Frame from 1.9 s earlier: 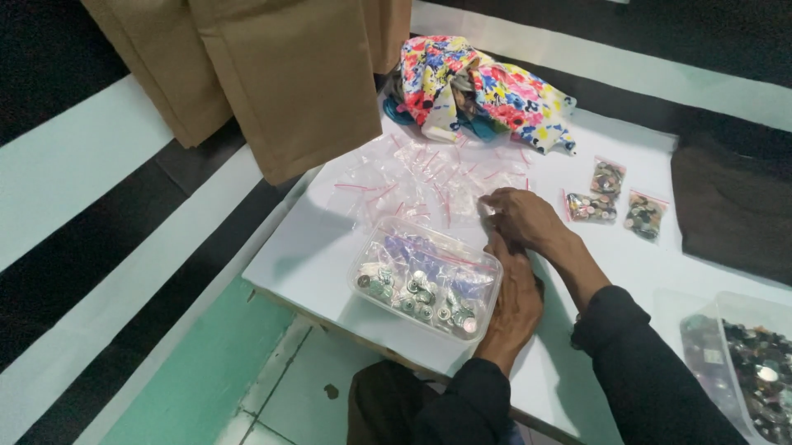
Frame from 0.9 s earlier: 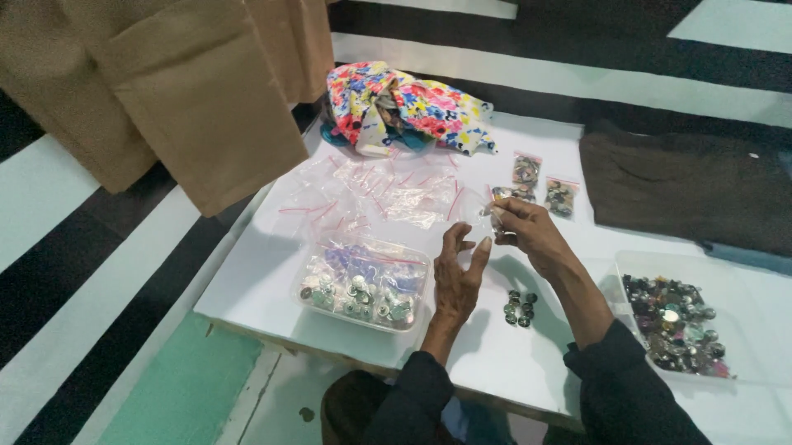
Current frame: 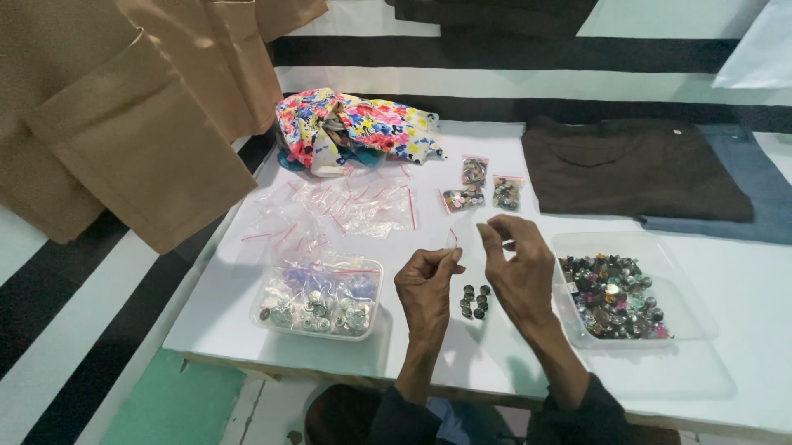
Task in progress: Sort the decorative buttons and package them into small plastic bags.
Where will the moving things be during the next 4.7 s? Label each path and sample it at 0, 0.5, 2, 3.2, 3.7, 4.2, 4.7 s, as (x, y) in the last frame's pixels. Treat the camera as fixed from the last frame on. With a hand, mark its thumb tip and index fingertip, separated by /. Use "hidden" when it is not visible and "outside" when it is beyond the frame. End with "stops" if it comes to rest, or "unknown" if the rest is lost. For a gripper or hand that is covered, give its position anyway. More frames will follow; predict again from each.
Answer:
small clear zip bag with red seal: (460, 241) (473, 259) (435, 257) (440, 262) (443, 266) (430, 267) (436, 273)
pair of dark round buttons: (483, 294) (483, 294) (483, 294) (479, 268) hidden hidden hidden
pair of dark round buttons: (480, 310) (480, 310) (480, 310) (480, 310) (480, 310) (466, 289) hidden
left hand: (461, 251)/(456, 249) (462, 259)/(468, 267) (431, 259)/(434, 265) (432, 266)/(434, 262) (437, 260)/(442, 251) (418, 262)/(425, 254) (425, 266)/(430, 261)
right hand: (481, 223)/(491, 223) (481, 261)/(486, 245) (484, 267)/(475, 257) (481, 270)/(474, 260) (453, 249)/(445, 239) (469, 291)/(462, 284) (444, 255)/(436, 247)

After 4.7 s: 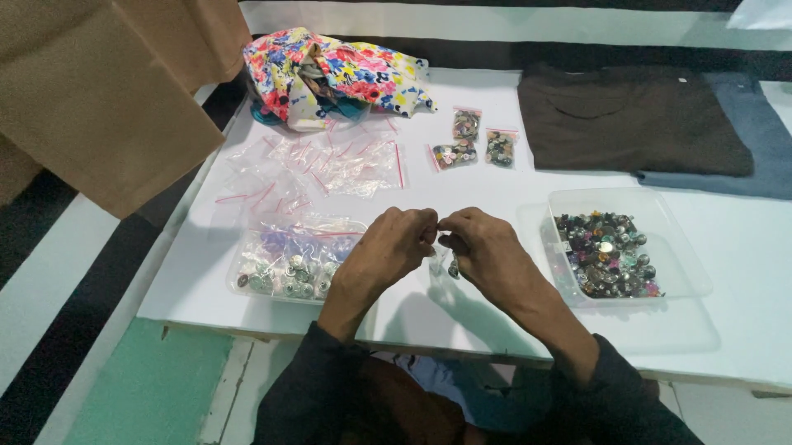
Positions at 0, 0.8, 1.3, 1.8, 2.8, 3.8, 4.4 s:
small clear zip bag with red seal: (438, 257) (430, 252) (426, 249) (431, 253) (458, 244) (457, 259) (387, 247)
pair of dark round buttons: (453, 269) (453, 269) (453, 269) (467, 226) hidden hidden hidden
left hand: (426, 249)/(432, 244) (418, 243)/(421, 241) (413, 241)/(415, 239) (418, 244)/(420, 242) (453, 245)/(448, 204) (460, 248)/(456, 240) (385, 224)/(378, 216)
right hand: (447, 238)/(438, 228) (471, 244)/(463, 239) (457, 249)/(451, 231) (469, 231)/(463, 220) (477, 245)/(466, 219) (464, 239)/(459, 236) (404, 215)/(400, 212)

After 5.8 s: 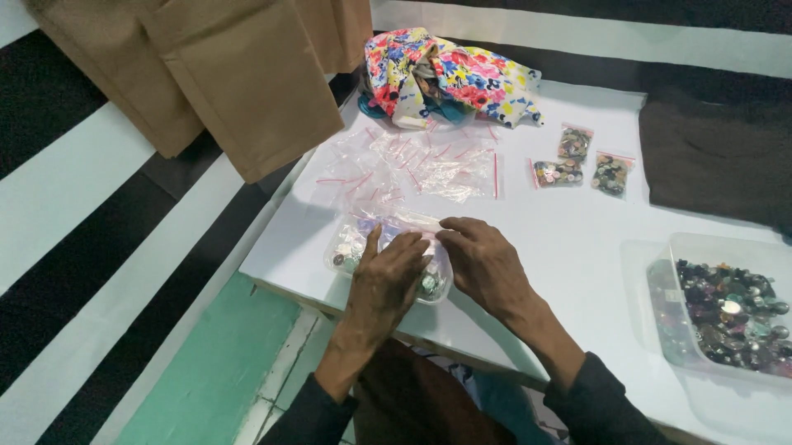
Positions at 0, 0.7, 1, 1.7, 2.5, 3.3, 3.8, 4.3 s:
left hand: (430, 265)/(432, 245) (446, 308)/(439, 279) (447, 303)/(441, 281) (555, 320)/(561, 303) (710, 300)/(718, 299) (741, 301)/(749, 293) (738, 298)/(749, 291) (736, 294)/(757, 292)
right hand: (444, 247)/(434, 236) (436, 275)/(421, 242) (439, 276)/(426, 242) (624, 278)/(624, 253) (772, 329)/(758, 315) outside/(788, 280) outside/(787, 305) outside/(769, 280)

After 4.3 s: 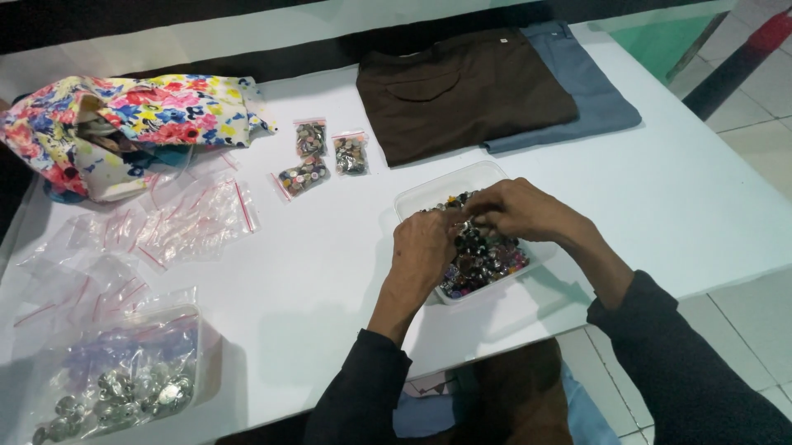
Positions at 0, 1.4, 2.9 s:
right hand: (479, 220)/(462, 212) (474, 226)/(466, 215) (493, 216)/(482, 216)

